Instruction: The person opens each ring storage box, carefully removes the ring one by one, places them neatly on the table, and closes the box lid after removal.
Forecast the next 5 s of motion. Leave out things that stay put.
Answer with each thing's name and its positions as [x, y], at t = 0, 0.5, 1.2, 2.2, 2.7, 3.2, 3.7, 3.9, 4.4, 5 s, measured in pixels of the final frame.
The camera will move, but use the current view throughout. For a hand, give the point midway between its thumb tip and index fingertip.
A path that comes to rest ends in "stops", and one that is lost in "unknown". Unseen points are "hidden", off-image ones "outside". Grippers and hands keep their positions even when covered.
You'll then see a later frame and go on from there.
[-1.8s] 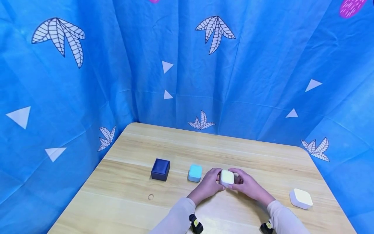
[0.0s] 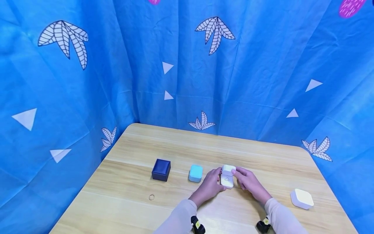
silver ring: [227, 180] [227, 180] [227, 180] [227, 180] [227, 180] [227, 179] [228, 180] [228, 181] [229, 186] [226, 198]
right hand: [230, 170] [231, 172] [232, 180] [226, 182] [226, 182] [226, 181] [228, 181] [228, 181] [229, 187] [225, 197]

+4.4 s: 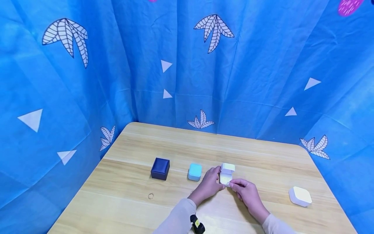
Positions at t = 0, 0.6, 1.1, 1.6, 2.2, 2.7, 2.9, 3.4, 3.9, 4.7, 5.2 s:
silver ring: [228, 184] [225, 196] [225, 199] stops
right hand: [228, 184] [224, 195] [222, 198] [222, 198] [223, 188] [227, 179] [229, 175] [231, 167] [227, 164] [226, 166] [226, 168]

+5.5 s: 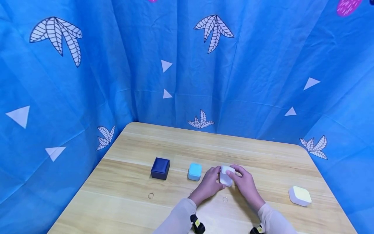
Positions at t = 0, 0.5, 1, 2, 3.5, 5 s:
left hand: [222, 178] [222, 178] [222, 178] [222, 178] [230, 169] [265, 170]
right hand: [226, 169] [226, 171] [226, 173] [225, 177] [234, 173] [282, 182]

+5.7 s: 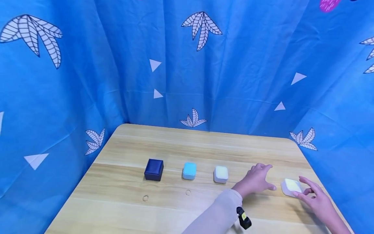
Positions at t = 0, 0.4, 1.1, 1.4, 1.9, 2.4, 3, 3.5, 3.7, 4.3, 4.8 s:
white ring box: [292, 188] [292, 188] [291, 188] [288, 188] [283, 188] [276, 186] [267, 184] [261, 182] [259, 180] [254, 178] [251, 177]
left hand: [274, 177] [280, 185] [285, 189] [284, 189] [279, 189] [271, 188] [259, 187] [254, 183] [253, 181] [248, 178] [245, 177]
right hand: [297, 185] [298, 189] [295, 189] [290, 189] [286, 189] [277, 187] [272, 184] [265, 181] [262, 180] [257, 176] [254, 175]

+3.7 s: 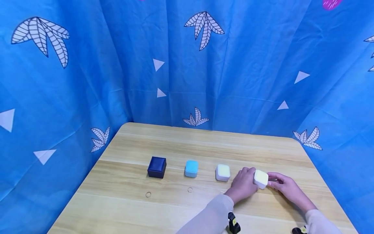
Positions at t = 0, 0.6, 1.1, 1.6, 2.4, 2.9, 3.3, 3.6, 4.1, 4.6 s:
white ring box: [261, 179] [255, 176] [253, 175] stops
left hand: [255, 180] [251, 177] [247, 176] stops
right hand: [265, 179] [260, 175] [257, 174] [256, 172] [253, 174] [253, 173] [254, 171] [254, 168] [255, 166] [257, 166]

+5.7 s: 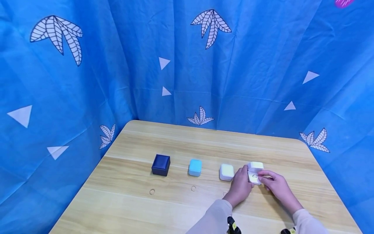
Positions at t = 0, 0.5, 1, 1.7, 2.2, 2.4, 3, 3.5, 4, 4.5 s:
gold ring: [255, 176] [255, 176] [254, 176] [255, 177] [257, 176] [258, 177] [260, 189] [259, 198] stops
right hand: [257, 176] [255, 177] [254, 176] [255, 175] [256, 175] [257, 176] [259, 187] [260, 197] stops

